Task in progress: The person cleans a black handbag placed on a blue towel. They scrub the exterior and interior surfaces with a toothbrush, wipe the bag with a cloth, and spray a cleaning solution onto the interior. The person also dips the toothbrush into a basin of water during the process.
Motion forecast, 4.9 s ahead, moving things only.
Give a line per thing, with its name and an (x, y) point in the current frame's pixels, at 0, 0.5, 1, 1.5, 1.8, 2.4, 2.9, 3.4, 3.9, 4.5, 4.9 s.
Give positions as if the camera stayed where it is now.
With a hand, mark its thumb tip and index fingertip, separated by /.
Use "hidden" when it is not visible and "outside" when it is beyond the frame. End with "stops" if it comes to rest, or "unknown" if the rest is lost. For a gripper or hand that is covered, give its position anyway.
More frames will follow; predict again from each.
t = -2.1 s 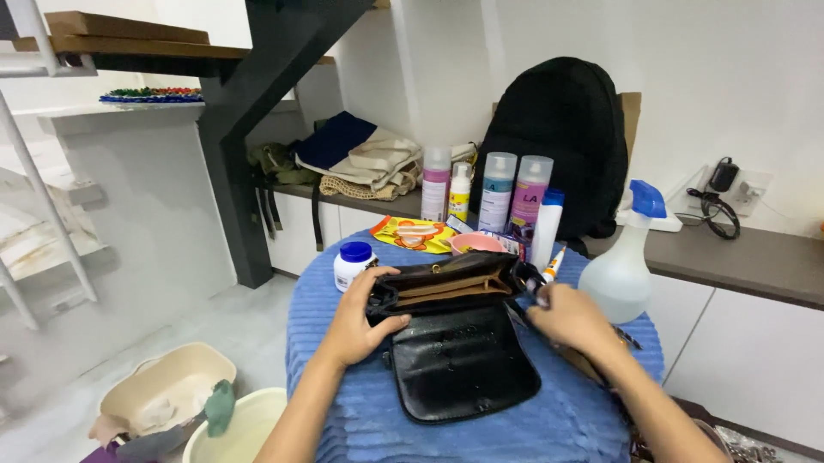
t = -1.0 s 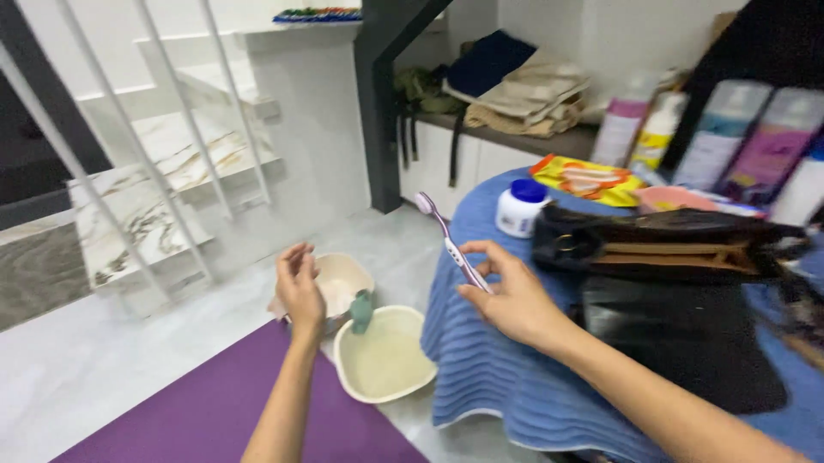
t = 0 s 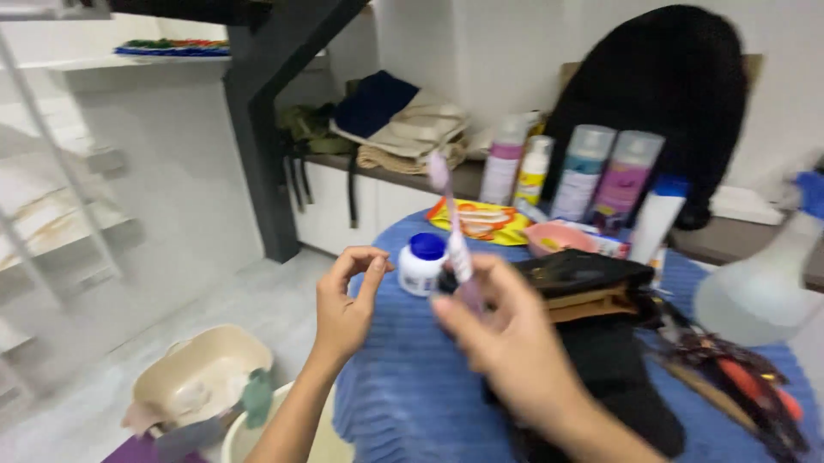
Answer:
purple and white toothbrush: (458, 250) (635, 212) (641, 169) (407, 268) outside (299, 457) outside (280, 431) (282, 438) (293, 461) outside
blue and white toothpaste tube: (609, 247) (609, 247) (620, 202) (294, 313) outside outside outside outside outside outside outside
left hand: (379, 260)/(387, 260) (578, 197)/(581, 190) (544, 207)/(551, 198) (318, 316)/(327, 304) outside outside outside outside outside outside outside/(240, 454)
right hand: (437, 302)/(445, 271) (616, 230)/(617, 225) (643, 207)/(636, 200) (382, 328)/(382, 289) outside outside outside outside/(272, 462) outside outside outside

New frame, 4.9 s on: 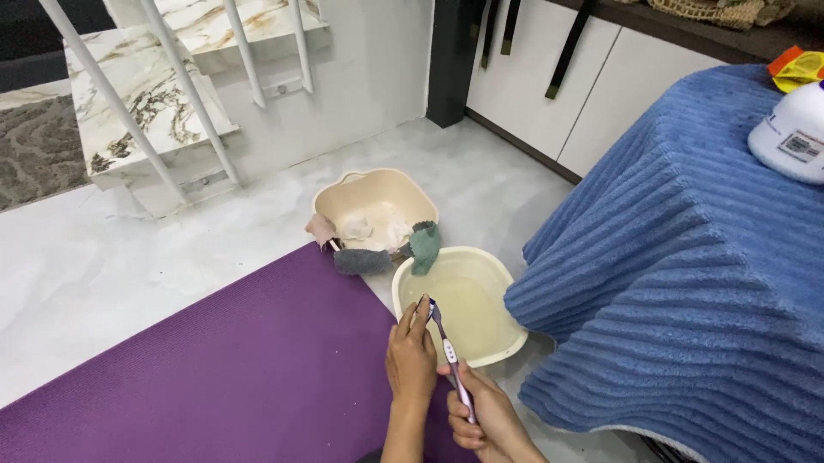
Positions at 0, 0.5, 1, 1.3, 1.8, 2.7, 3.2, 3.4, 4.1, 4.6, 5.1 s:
purple and white toothbrush: (449, 354) (454, 349) (716, 318) outside outside hidden (462, 365) (484, 325) (489, 359) (543, 365) hidden
blue and white toothpaste tube: (427, 313) (413, 310) (423, 323) (419, 322) hidden outside stops
left hand: (420, 332)/(427, 298) (410, 334)/(417, 297) (426, 333)/(424, 321) (417, 334)/(411, 319) unknown
right hand: (459, 361)/(439, 372) (465, 357)/(442, 367) (738, 386)/(730, 383) outside outside unknown

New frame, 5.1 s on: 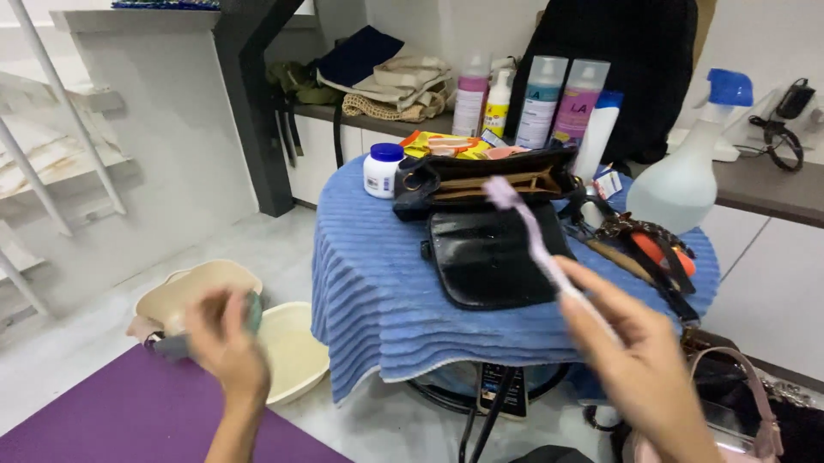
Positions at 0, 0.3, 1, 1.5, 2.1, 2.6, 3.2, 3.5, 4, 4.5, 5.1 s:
purple and white toothbrush: (556, 273) (554, 261) (524, 261) (540, 240) (561, 246) (570, 247) (557, 207) (570, 200) (561, 201) (502, 204) (506, 198)
left hand: (237, 297)/(227, 293) (475, 220)/(452, 145) (451, 207)/(432, 149) (451, 209)/(434, 150) (451, 209)/(434, 150) (450, 209)/(432, 150) (442, 197)/(428, 150) (442, 198)/(427, 151) (436, 194)/(425, 148) (442, 196)/(428, 145) (431, 192)/(425, 146)
right hand: (563, 306)/(550, 259) (577, 292)/(555, 261) (550, 283)/(528, 262) (564, 263)/(546, 236) (590, 281)/(567, 272) (594, 267)/(576, 247) (574, 221)/(560, 199) (577, 202)/(584, 193) (567, 203)/(570, 198) (514, 208)/(509, 196) (519, 201)/(518, 190)

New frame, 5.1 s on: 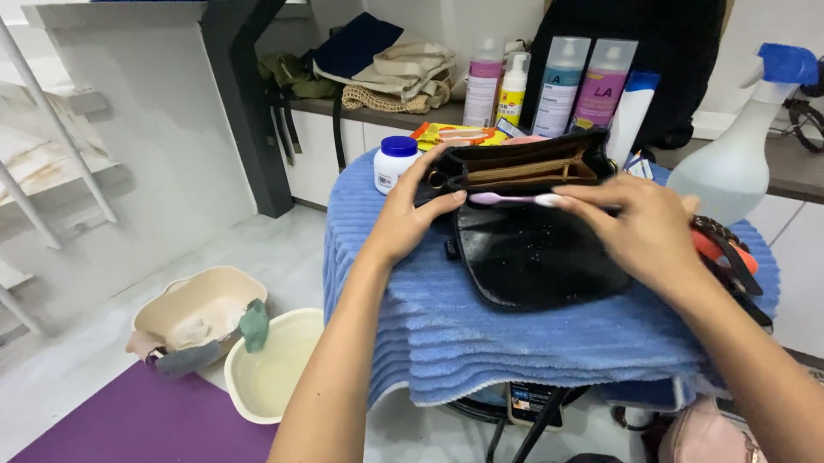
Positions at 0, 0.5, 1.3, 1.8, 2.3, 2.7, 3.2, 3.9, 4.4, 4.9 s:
purple and white toothbrush: (546, 199) (528, 251) (559, 204) (571, 252) (593, 223) (597, 252) (616, 223) (638, 275) (660, 277) (624, 310)
right hand: (563, 203)/(560, 190) (541, 253)/(531, 241) (573, 210)/(570, 199) (585, 255)/(581, 251) (608, 229)/(604, 231) (616, 260)/(603, 250) (636, 232)/(631, 227) (694, 297)/(648, 268) (710, 308)/(677, 281) (670, 342)/(633, 311)

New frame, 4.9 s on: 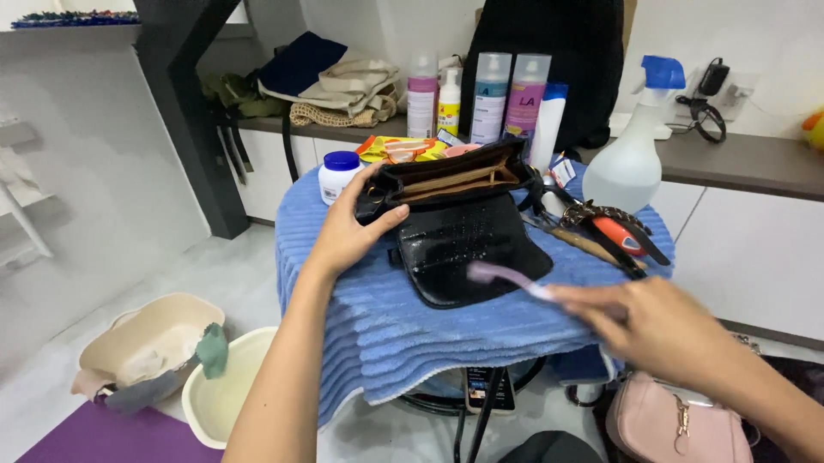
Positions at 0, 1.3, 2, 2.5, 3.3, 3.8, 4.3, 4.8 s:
purple and white toothbrush: (538, 292) (525, 276) (511, 278) (518, 287) (473, 281) (478, 293) (493, 286) (499, 303)
right hand: (574, 314)/(547, 292) (560, 301)/(532, 276) (536, 300)/(515, 286) (552, 306)/(518, 288) (500, 301)/(472, 281) (504, 313)/(475, 292) (518, 302)/(487, 286) (532, 325)/(497, 304)

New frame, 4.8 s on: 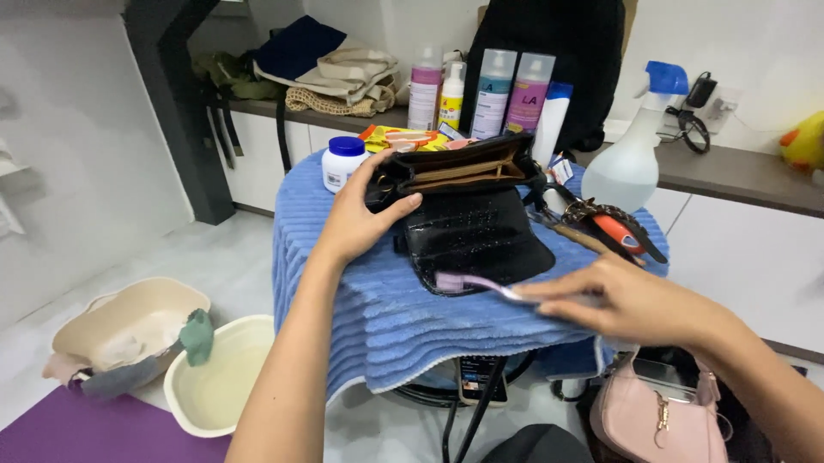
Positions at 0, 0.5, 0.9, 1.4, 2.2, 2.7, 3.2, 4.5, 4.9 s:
purple and white toothbrush: (510, 293) (565, 296) (588, 296) (609, 274) (596, 264) (572, 261) (522, 291) (475, 287) (566, 235)
right hand: (543, 314)/(507, 294) (595, 309)/(560, 295) (616, 310)/(578, 292) (631, 290)/(601, 278) (611, 281)/(588, 271) (596, 285)/(571, 265) (549, 318)/(518, 292) (498, 309)/(476, 292) (584, 250)/(568, 234)

